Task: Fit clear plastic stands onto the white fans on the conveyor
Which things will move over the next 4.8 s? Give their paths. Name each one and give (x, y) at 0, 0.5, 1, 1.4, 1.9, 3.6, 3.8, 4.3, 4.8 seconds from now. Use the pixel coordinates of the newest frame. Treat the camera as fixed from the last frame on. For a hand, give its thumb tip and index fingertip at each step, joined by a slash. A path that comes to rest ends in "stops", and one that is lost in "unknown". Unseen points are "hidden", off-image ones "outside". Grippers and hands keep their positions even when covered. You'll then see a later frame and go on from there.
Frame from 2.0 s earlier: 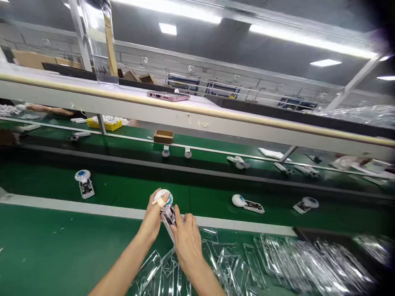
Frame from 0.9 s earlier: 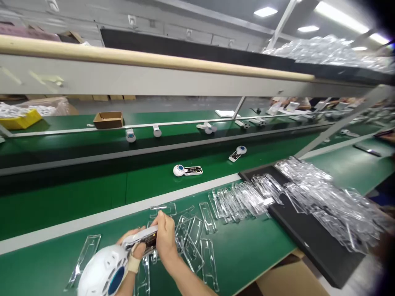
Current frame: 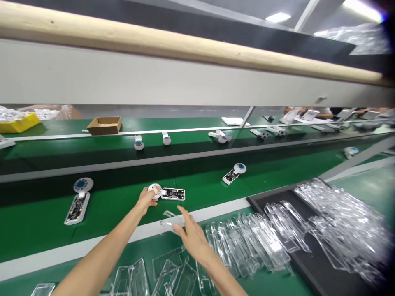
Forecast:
white handheld fan with blue centre: (165, 193) (145, 208) (143, 221) (137, 249) (124, 193) (61, 202) stops
white handheld fan with blue centre: (235, 173) (235, 173) (235, 173) (235, 173) (235, 173) hidden (127, 273) outside (107, 283)
clear plastic stand: (173, 221) (158, 209) (159, 218) (158, 231) (134, 200) (69, 207) stops
clear plastic stand: hidden hidden hidden hidden hidden (187, 240) (179, 245) (145, 273) (131, 277)
left hand: (164, 187)/(159, 189) (147, 191)/(142, 188) (144, 223)/(139, 203) (163, 250)/(155, 231) (133, 191)/(129, 191) unknown
right hand: (178, 225)/(178, 207) (159, 220)/(159, 199) (159, 237)/(158, 212) (179, 214)/(165, 229) (172, 247)/(167, 246) (197, 242)/(194, 222) (193, 257)/(195, 225) outside/(155, 270) outside/(130, 264)

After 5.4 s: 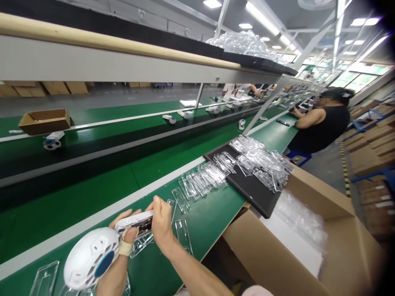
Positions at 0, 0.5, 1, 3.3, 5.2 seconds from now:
white handheld fan with blue centre: (110, 243) (124, 180) (105, 186) hidden hidden
clear plastic stand: (136, 223) (133, 186) (110, 191) hidden hidden
left hand: (136, 223)/(131, 209) (131, 174)/(130, 177) outside (252, 149)/(241, 152) (210, 174)/(196, 170)
right hand: (157, 197)/(145, 213) (175, 212)/(178, 208) (180, 217)/(183, 207) (247, 154)/(245, 149) (210, 173)/(212, 170)

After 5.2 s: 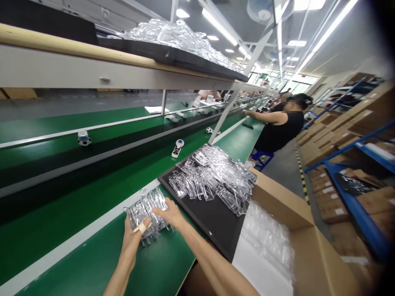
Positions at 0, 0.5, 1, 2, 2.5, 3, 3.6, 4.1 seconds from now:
bunch of clear plastic stands: (148, 215) (159, 211) (208, 189) (207, 195) (207, 195) (207, 195) hidden hidden
few loose clear plastic stands: hidden hidden (164, 220) (159, 218) (142, 207) (143, 202) (192, 174) (179, 178)
left hand: (147, 215)/(135, 207) (166, 214)/(152, 206) unknown
right hand: (152, 210)/(160, 200) (164, 211)/(166, 195) (216, 189)/(219, 175) (222, 236)/(211, 227) (228, 253)/(219, 253) (214, 248)/(206, 248) (205, 170)/(200, 170) (187, 172)/(184, 171)

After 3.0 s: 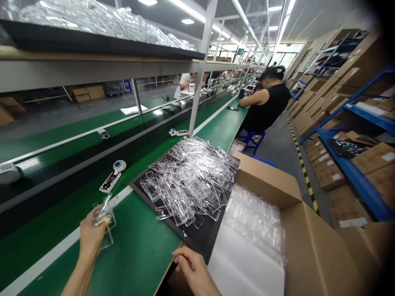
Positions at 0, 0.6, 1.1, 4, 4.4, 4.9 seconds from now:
few loose clear plastic stands: (105, 215) (157, 174) (143, 181) hidden hidden hidden
left hand: (113, 209)/(107, 202) (151, 173)/(147, 164) unknown
right hand: (178, 253)/(172, 253) (170, 166)/(168, 167) (147, 174)/(151, 172) (250, 245)/(245, 232) (248, 251)/(243, 239) (263, 230)/(275, 222)

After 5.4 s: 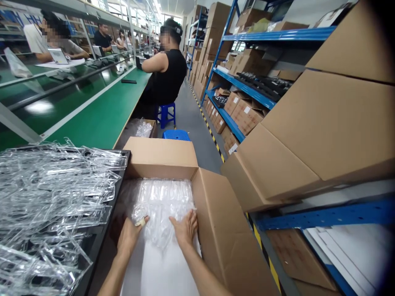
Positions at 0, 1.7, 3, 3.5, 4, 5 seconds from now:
bundle of bagged clear stands: (163, 212) (154, 191) hidden hidden hidden hidden
left hand: (146, 215)/(134, 218) (154, 182)/(149, 182) unknown
right hand: (170, 218)/(189, 210) (158, 183)/(164, 182) unknown

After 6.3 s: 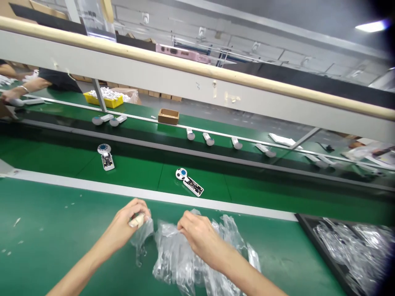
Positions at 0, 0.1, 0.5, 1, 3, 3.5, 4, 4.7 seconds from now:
white fan with football pattern: (189, 181) (189, 181) (189, 181) (189, 181) (189, 181) (189, 181) (103, 149) (118, 195)
clear plastic stand: hidden hidden hidden hidden (145, 229) (146, 227) (157, 202) (134, 203)
bundle of bagged clear stands: (197, 255) (196, 252) (193, 261) (196, 264) stops
small clear plastic bag: (142, 233) (138, 220) (131, 219) (122, 264) hidden hidden hidden hidden
left hand: (145, 213)/(146, 219) (140, 207)/(142, 212) (121, 206)/(123, 207) (141, 235)/(141, 224) unknown
right hand: (185, 227)/(179, 231) (184, 227)/(179, 231) (174, 218)/(176, 224) (152, 209)/(148, 210) (147, 237)/(143, 225) (153, 220)/(152, 225) (155, 208)/(157, 190) (141, 213)/(145, 189)

